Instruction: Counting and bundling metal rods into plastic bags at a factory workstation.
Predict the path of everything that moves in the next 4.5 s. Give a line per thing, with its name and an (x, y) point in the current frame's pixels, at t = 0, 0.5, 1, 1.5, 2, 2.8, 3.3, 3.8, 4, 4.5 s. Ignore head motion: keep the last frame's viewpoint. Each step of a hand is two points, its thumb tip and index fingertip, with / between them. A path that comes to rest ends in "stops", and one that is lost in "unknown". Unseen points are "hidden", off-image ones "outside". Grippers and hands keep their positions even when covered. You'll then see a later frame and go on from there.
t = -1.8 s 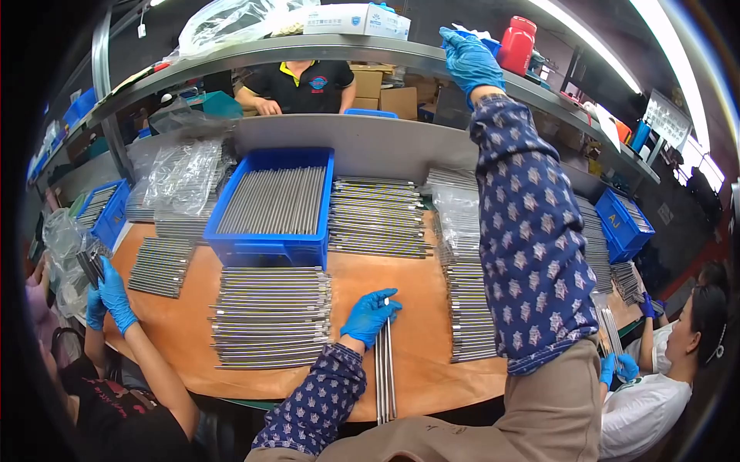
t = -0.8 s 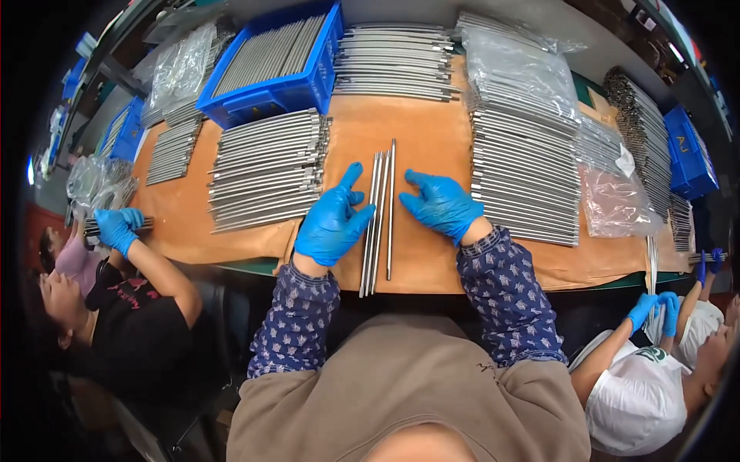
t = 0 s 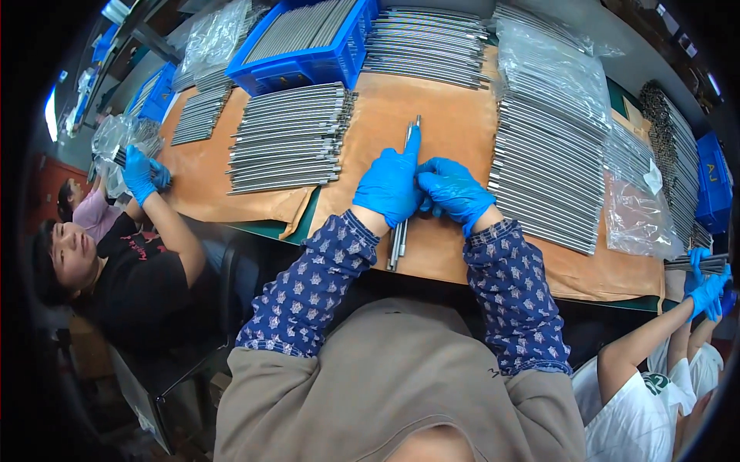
small bunch of four metal rods: (406, 194) (387, 165) (404, 116) (415, 136) (430, 179) (444, 199) (444, 199) (441, 192) stops
left hand: (411, 184)/(412, 126) (396, 162)/(394, 126) (416, 110)/(426, 94) (430, 145)/(439, 144) (438, 177)/(456, 187) (447, 219)/(466, 220) (449, 216)/(464, 212) stops
right hand: (417, 177)/(412, 181) (438, 145)/(426, 139) (440, 148)/(430, 142) (438, 144)/(430, 138) (453, 129)/(436, 125) (475, 118)/(448, 121) (479, 115)/(444, 125) (469, 116)/(434, 130) (482, 113)/(435, 129) (483, 114)/(447, 123)

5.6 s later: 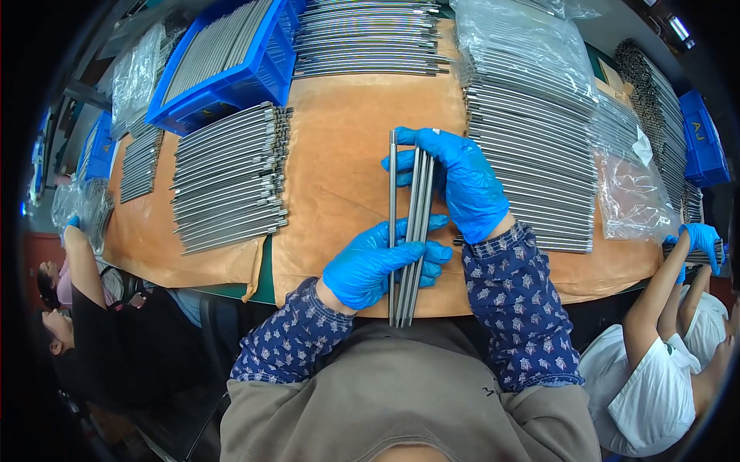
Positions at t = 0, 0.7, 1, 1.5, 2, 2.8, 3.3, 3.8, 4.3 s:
small bunch of four metal rods: (410, 231) (410, 229) (406, 229) (410, 233) (406, 228) (405, 227) (404, 227) (401, 229) (396, 240)
left hand: (423, 243)/(434, 224) (420, 242)/(437, 227) (416, 241)/(435, 227) (423, 248)/(439, 234) (422, 244)/(434, 234) (423, 249)/(431, 233) (418, 239)/(433, 225) (411, 235)/(440, 229) (401, 236)/(414, 222)
right hand: (443, 118)/(398, 141) (432, 129)/(397, 143) (417, 156)/(392, 138) (450, 114)/(398, 145) (443, 125)/(406, 126) (430, 131)/(408, 128) (408, 156)/(389, 153) (399, 167)/(392, 161) (368, 185)/(355, 191)

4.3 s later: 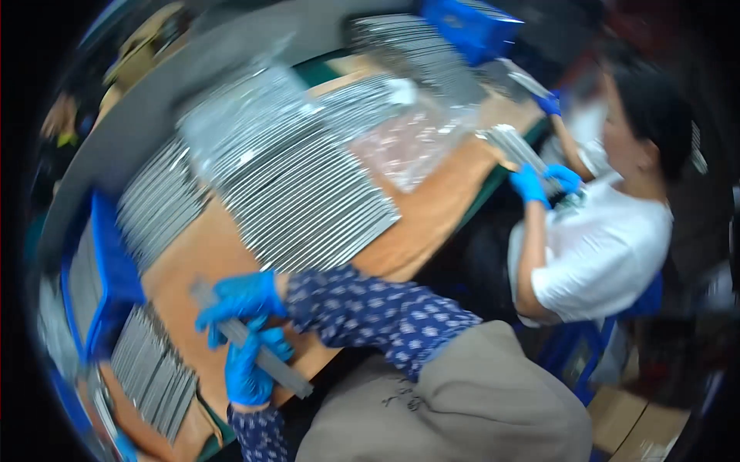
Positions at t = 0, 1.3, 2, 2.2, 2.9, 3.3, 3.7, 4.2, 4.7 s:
small bunch of four metal rods: (252, 342) (278, 380) (287, 369) (289, 366) (300, 358) (301, 360) (284, 375) (275, 389) (288, 360)
left hand: (251, 337)/(259, 320) (311, 403)/(321, 382) (269, 402)/(320, 375) (265, 402)/(319, 374) (268, 404)/(316, 377) (265, 398)/(316, 373) (265, 393)/(327, 364) (305, 393)/(332, 381) (334, 385)/(368, 384)
right hand: (203, 324)/(206, 331) (292, 352)/(275, 333) (347, 407)/(338, 407) (348, 408)/(337, 407) (351, 397)/(330, 408) (346, 404)/(329, 406) (357, 404)/(343, 402) (350, 368)/(336, 372) (274, 325)/(252, 314)

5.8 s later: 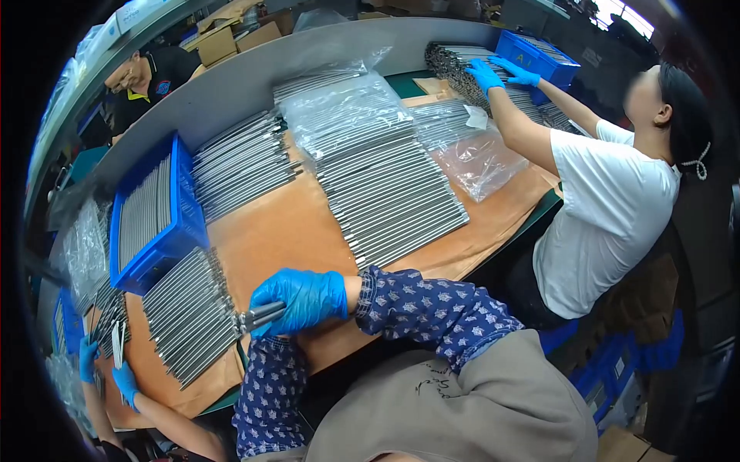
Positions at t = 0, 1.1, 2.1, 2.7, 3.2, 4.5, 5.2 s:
small bunch of four metal rods: (266, 314) (240, 285) (244, 173) hidden hidden hidden hidden
thick bundle of metal rods: hidden hidden hidden (410, 248) (415, 242) (364, 241) (290, 286)
left hand: (360, 246)/(368, 230) (311, 252)/(319, 230) (333, 272)/(339, 258) (349, 278)/(332, 238) (372, 273)/(360, 225) (339, 246)/(343, 202) (318, 292)/(310, 266)
right hand: (265, 334)/(263, 324) (235, 305)/(236, 293) (224, 201)/(219, 177) (416, 247)/(401, 214) (413, 251)/(401, 220) (375, 258)/(369, 244) (295, 322)/(267, 292)

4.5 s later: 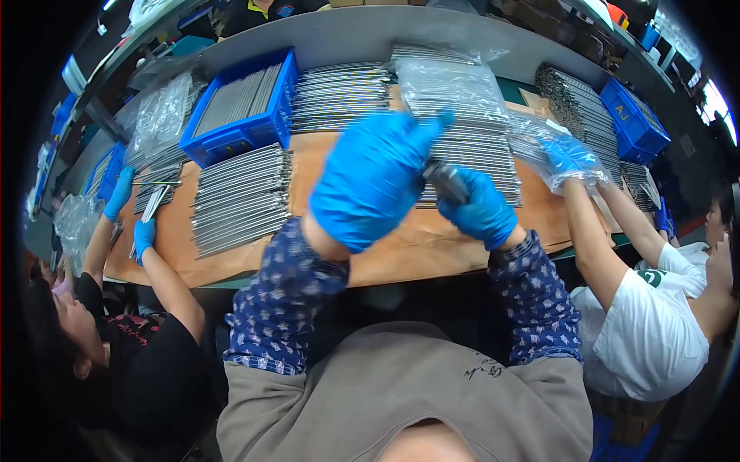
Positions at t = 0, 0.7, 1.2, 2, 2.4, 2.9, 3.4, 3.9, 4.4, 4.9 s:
thick bundle of metal rods: (439, 177) (360, 187) (369, 180) (278, 229) (279, 246) (285, 247) (356, 172) (366, 195) (360, 194) (355, 204)
left hand: (418, 169)/(439, 131) (384, 198)/(386, 178) (396, 191)/(394, 170) (280, 232)/(250, 194) (284, 239)/(253, 189) (271, 238)/(264, 229) (392, 319)/(414, 299) (387, 227)/(389, 176) (387, 218)/(388, 198) (368, 176)/(373, 176)
right hand: (439, 204)/(438, 191) (344, 229)/(333, 192) (350, 228)/(343, 212) (313, 255)/(310, 198) (332, 282)/(317, 220) (347, 239)/(324, 245) (342, 164)/(335, 157) (350, 218)/(334, 167) (343, 215)/(324, 195) (355, 159)/(350, 174)

